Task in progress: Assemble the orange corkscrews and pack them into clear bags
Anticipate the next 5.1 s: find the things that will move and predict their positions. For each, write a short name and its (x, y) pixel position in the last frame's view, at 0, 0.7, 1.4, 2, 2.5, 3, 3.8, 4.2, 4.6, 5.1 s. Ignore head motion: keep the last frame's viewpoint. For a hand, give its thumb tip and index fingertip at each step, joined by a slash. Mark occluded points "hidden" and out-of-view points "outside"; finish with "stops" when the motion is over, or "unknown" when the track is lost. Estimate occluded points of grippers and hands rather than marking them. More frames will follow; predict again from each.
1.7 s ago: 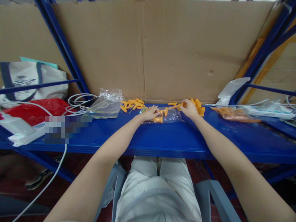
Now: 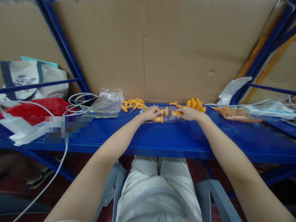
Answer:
assembled orange corkscrew: (177, 113) (171, 114) (166, 116) (165, 117) hidden hidden hidden hidden hidden hidden
assembled orange corkscrew: (177, 105) (177, 105) (177, 105) (177, 105) (177, 105) (177, 105) (177, 105) (178, 109) (180, 108) (189, 105)
left hand: (159, 112)/(158, 114) (157, 109)/(157, 111) (161, 112)/(158, 111) (152, 106)/(148, 105) (151, 106)/(147, 104) (151, 106)/(150, 104) stops
right hand: (173, 116)/(177, 114) (171, 118)/(169, 117) (166, 117)/(166, 116) (174, 115)/(177, 117) unknown

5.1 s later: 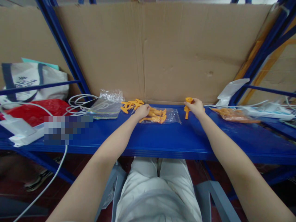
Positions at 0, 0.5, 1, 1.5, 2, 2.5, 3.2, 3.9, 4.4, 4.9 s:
assembled orange corkscrew: (188, 107) (181, 110) (178, 115) (168, 116) (165, 114) hidden hidden hidden hidden hidden
left hand: (148, 108)/(150, 108) (148, 108)/(150, 108) (148, 108)/(149, 108) (149, 106)/(149, 109) (153, 105)/(153, 109) (157, 107)/(157, 108) (156, 110)/(156, 108) (149, 104)/(146, 107) (150, 105)/(148, 114) (151, 107)/(149, 112)
right hand: (184, 102)/(186, 103) (182, 112)/(181, 112) (181, 117)/(181, 117) (170, 119)/(171, 119) (170, 117)/(169, 119) (166, 117)/(164, 115) (167, 116)/(174, 120) (166, 117)/(168, 117) (163, 116)/(168, 120) (166, 119)/(172, 124)

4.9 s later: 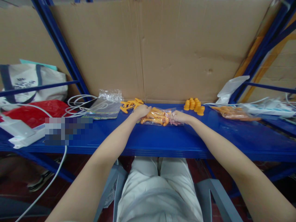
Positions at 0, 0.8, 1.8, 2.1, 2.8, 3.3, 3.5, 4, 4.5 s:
clear plastic bag: (157, 116) (158, 116) (164, 117) (164, 117) (163, 121) stops
left hand: (151, 106)/(149, 111) (149, 106)/(147, 109) (160, 108)/(160, 112) (153, 107)/(154, 109) (153, 107)/(153, 109) (153, 112)/(151, 110) (152, 111)/(151, 110) (151, 114)/(153, 111) (148, 113)/(153, 114)
right hand: (165, 118)/(172, 123) (169, 116)/(172, 119) (179, 104)/(179, 107) unknown

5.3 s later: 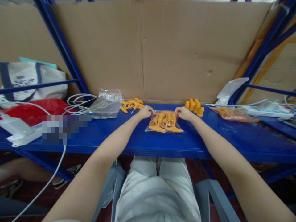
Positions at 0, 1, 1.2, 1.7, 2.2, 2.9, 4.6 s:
clear plastic bag: (164, 122) (165, 122) (162, 123) (159, 125) (160, 125) (161, 127) hidden
left hand: (149, 112)/(154, 115) (158, 113)/(162, 112) (159, 113)/(162, 113) (162, 112)/(163, 116) (163, 110)/(161, 117) (164, 108)/(162, 115) (157, 104)/(159, 103)
right hand: (179, 114)/(177, 115) (171, 112)/(170, 111) (170, 113)/(170, 112) (167, 118)/(168, 118) (164, 111)/(169, 117) (164, 116)/(164, 116) unknown

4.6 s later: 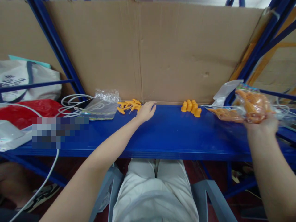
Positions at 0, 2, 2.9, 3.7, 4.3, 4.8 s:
orange T-handle with metal screw: (136, 107) (136, 107) (146, 112) (153, 113) (157, 115) (156, 116)
orange corkscrew sleeve: (197, 113) hidden (186, 115) (177, 113) (176, 113) (173, 113)
left hand: (155, 106)/(157, 104) (150, 115)/(150, 109) (143, 113)/(147, 105) (148, 114)/(153, 109) (152, 117)/(155, 111) (152, 118)/(153, 116)

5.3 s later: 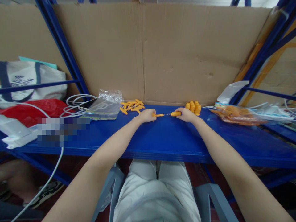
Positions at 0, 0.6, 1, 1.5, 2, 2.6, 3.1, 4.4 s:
orange corkscrew sleeve: (176, 114) (175, 112) (176, 112) (173, 113) (172, 112) (170, 111) stops
left hand: (154, 118)/(154, 115) (154, 118)/(154, 115) (153, 116)/(154, 112) (157, 116)/(160, 110) (157, 116)/(157, 110) stops
right hand: (177, 116)/(173, 113) (176, 116)/(172, 112) (175, 115)/(172, 111) (173, 115)/(168, 111) (172, 115)/(169, 107) (171, 111)/(171, 108) (171, 110)/(172, 110) (170, 110)/(172, 113)

